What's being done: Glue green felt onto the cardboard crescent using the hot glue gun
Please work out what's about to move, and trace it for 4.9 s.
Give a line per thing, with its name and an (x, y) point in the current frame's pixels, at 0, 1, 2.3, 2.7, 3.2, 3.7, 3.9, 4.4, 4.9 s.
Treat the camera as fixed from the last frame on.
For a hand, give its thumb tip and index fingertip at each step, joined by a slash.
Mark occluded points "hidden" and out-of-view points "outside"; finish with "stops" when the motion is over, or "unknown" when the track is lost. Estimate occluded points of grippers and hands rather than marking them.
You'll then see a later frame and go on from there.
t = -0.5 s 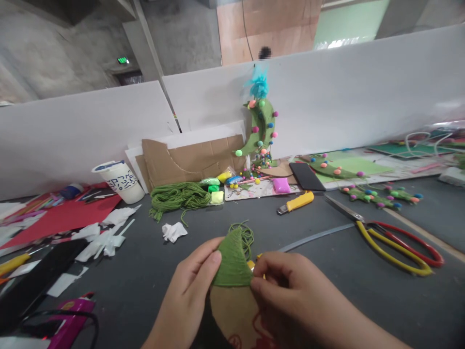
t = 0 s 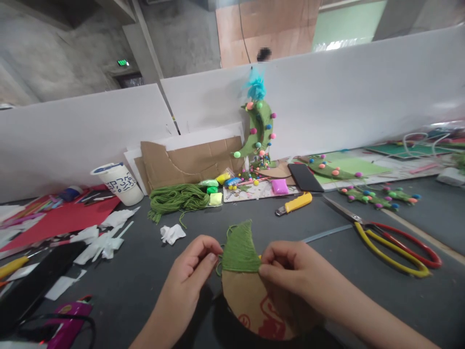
cardboard crescent wrapped with green yarn: (246, 286) (251, 288) (251, 257) (257, 258) (256, 270) (255, 273) (254, 272) (233, 241) (252, 254)
left hand: (218, 254)/(220, 257) (229, 279)/(237, 252) (223, 258)/(218, 233) (232, 268)/(229, 238) (234, 272)/(232, 242) (234, 274)/(235, 249) (233, 271)/(233, 247) (207, 248)/(201, 229) (231, 262)/(219, 241)
right hand: (262, 272)/(269, 280) (267, 274)/(264, 279) (249, 275)/(248, 277) (257, 279)/(256, 292) (262, 267)/(253, 279) (258, 267)/(257, 280) (260, 270)/(254, 280) (257, 293)/(259, 304) (249, 267)/(241, 270)

